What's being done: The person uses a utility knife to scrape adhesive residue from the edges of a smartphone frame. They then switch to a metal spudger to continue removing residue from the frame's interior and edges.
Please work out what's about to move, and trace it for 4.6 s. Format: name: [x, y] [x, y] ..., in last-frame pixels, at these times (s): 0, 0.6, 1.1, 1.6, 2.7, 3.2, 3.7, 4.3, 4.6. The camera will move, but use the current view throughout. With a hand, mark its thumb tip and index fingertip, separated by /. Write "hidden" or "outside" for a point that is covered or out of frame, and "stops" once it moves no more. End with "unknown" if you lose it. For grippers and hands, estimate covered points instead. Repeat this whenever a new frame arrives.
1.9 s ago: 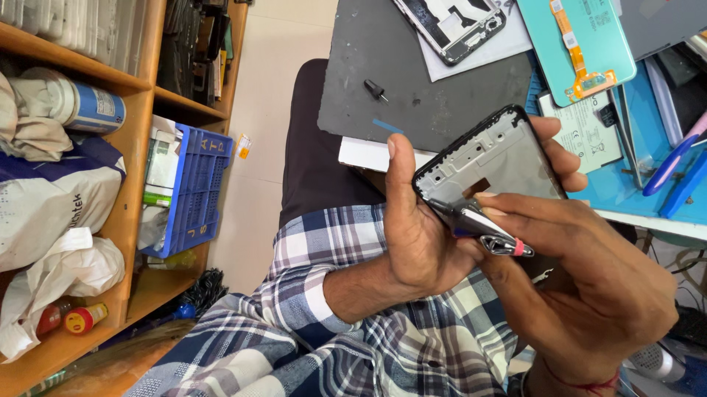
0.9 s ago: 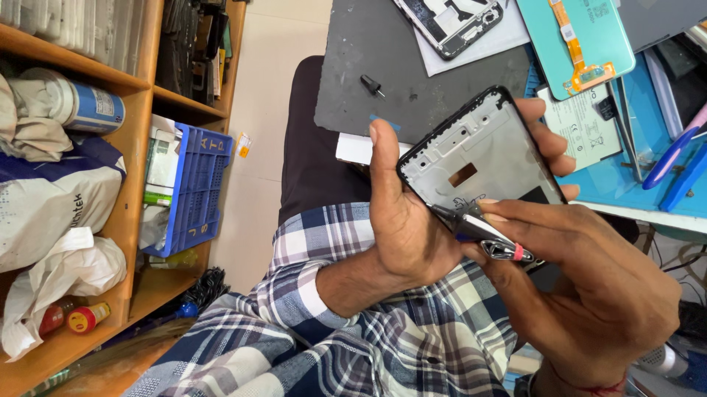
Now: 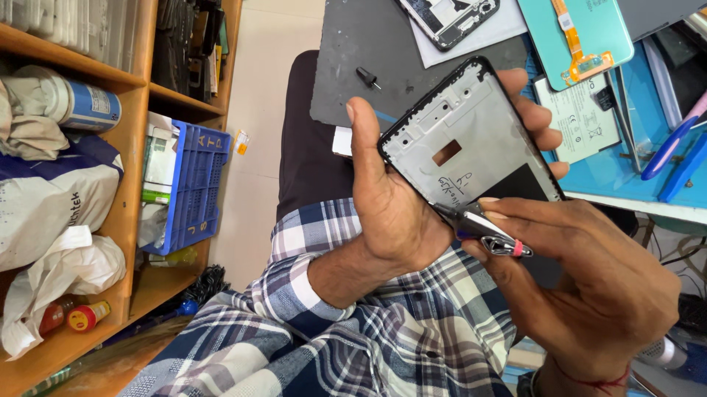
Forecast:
smartphone frame with silver plate and black patch: [490, 179] [478, 155] [464, 123] [504, 132] [511, 137] stops
rolled-up glue tube with black nozzle and red band: [483, 229] [607, 278] [566, 231] [526, 179] [522, 180] [513, 185] [516, 187] [511, 193] [512, 196]
left hand: [345, 104]/[495, 113] [331, 75]/[493, 48] [374, 72]/[516, 13] [404, 92]/[564, 46] [413, 101]/[570, 69] [411, 99]/[568, 66] [412, 97]/[570, 65] [411, 91]/[568, 60] [412, 91]/[566, 61]
right hand: [477, 236]/[503, 213] [561, 263]/[593, 257] [581, 253]/[583, 201] [500, 194]/[536, 173] [499, 193]/[532, 170] [494, 199]/[528, 176] [497, 204]/[527, 180] [493, 205]/[524, 185] [495, 204]/[525, 186]

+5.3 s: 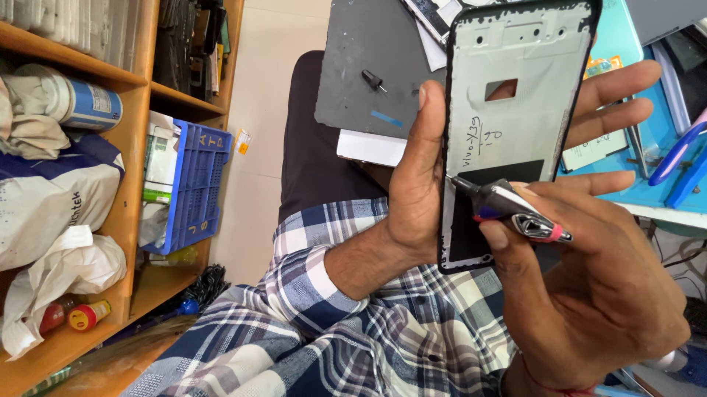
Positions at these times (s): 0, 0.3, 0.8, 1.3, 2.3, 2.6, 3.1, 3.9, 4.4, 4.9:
smartphone frame with silver plate and black patch: [511, 137] [511, 136] [511, 137] [509, 136] [509, 136] [507, 134] [506, 133] [502, 149] [479, 134] [513, 247]
rolled-up glue tube with black nozzle and red band: [509, 208] [509, 212] [509, 211] [506, 216] [504, 221] [503, 222] [501, 228] [637, 294] [701, 164] [687, 107]
left hand: [416, 88]/[577, 53] [415, 89]/[576, 51] [416, 87]/[573, 54] [415, 85]/[577, 52] [418, 83]/[577, 49] [416, 82]/[576, 50] [414, 83]/[571, 47] [452, 47]/[599, 53] [407, 198]/[487, 44] [435, 136]/[542, 168]
right hand: [493, 214]/[529, 201] [493, 222]/[527, 208] [492, 219]/[527, 205] [491, 225]/[525, 212] [490, 226]/[529, 212] [489, 227]/[527, 213] [491, 235]/[526, 222] [567, 248]/[577, 203] [686, 222]/[704, 167] outside/[657, 100]

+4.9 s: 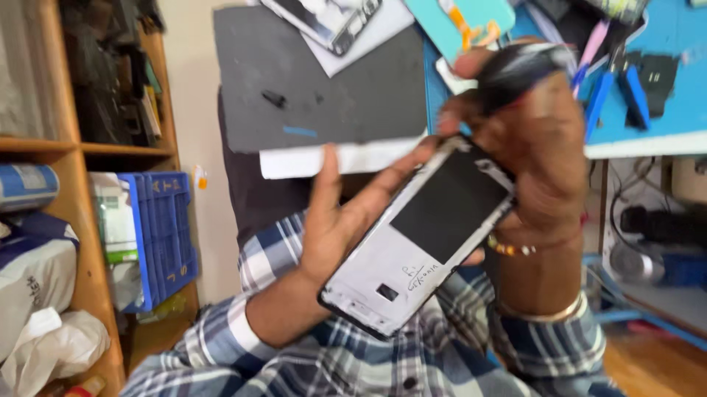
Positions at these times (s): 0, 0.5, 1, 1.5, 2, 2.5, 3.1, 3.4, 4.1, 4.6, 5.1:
smartphone frame with silver plate and black patch: [419, 236] [390, 214] [390, 128] [415, 217] [387, 172] [391, 158] stops
rolled-up glue tube with black nozzle and red band: [521, 75] [545, 62] [500, 120] [481, 82] [463, 184] [395, 208] [391, 202] stops
left hand: [324, 147]/[443, 150] [315, 164]/[425, 158] [364, 254]/[378, 101] [344, 146]/[444, 160] [332, 112]/[423, 112] [335, 121]/[416, 116] [334, 118]/[413, 120] [337, 123]/[412, 118] [335, 116]/[412, 114] [335, 117]/[419, 116] [326, 109]/[419, 96]
right hand: [557, 97]/[500, 72] [545, 79]/[536, 70] [528, 135]/[496, 116] [513, 77]/[476, 85] [441, 205]/[459, 166] [380, 212]/[402, 192] stops

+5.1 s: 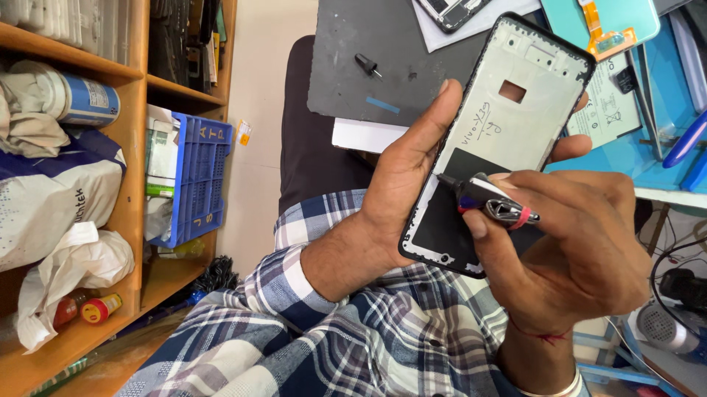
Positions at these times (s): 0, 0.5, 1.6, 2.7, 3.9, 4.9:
rolled-up glue tube with black nozzle and red band: [488, 198] [487, 200] [483, 207] [477, 211] [474, 216] [472, 220]
left hand: [446, 83]/[545, 88] [444, 80]/[543, 89] [444, 73]/[541, 92] [441, 74]/[539, 89] [442, 68]/[549, 77] [444, 71]/[554, 73]
right hand: [473, 199]/[507, 184] [474, 200]/[509, 185] [471, 208]/[505, 188] [465, 213]/[498, 194] [463, 220]/[496, 198] [462, 228]/[491, 200]

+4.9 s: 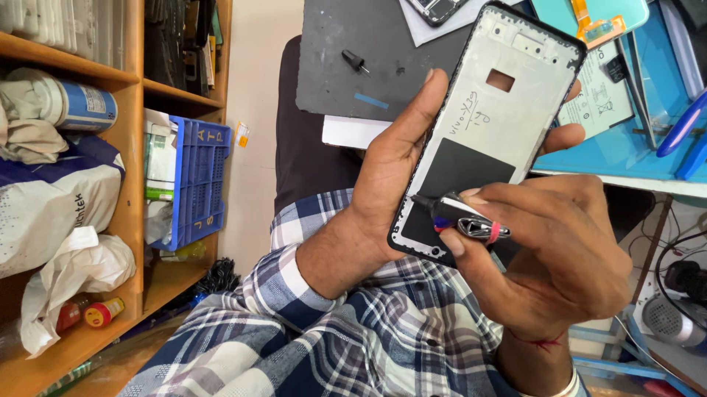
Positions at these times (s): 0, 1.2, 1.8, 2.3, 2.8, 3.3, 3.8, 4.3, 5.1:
rolled-up glue tube with black nozzle and red band: [462, 217] [457, 225] [455, 226] [455, 227] [454, 230] [449, 234] stops
right hand: [453, 225]/[480, 197] [447, 231]/[475, 205] [446, 231]/[471, 208] [442, 234]/[470, 208] [439, 238]/[469, 212] [438, 241]/[468, 218] stops

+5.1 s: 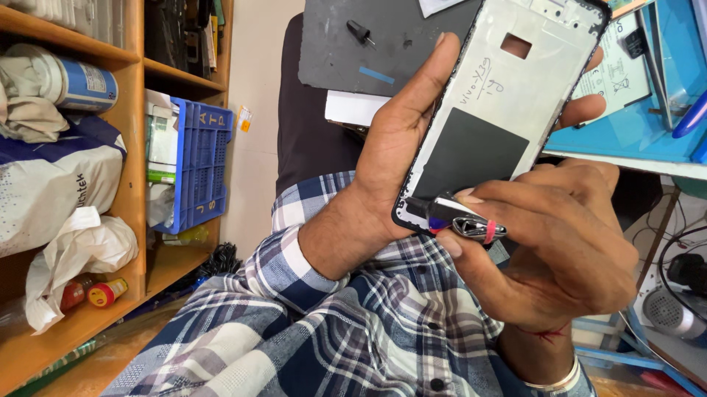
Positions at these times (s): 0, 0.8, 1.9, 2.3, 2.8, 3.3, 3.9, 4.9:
rolled-up glue tube with black nozzle and red band: [458, 217] [453, 224] [450, 227] [449, 228] [450, 232] [450, 234] [458, 231] [498, 242]
right hand: [446, 223]/[479, 199] [446, 228]/[471, 203] [435, 235]/[464, 213] [434, 238]/[464, 213] [434, 245]/[465, 218] [439, 248]/[465, 217] [441, 249]/[471, 217] [484, 253]/[507, 218]

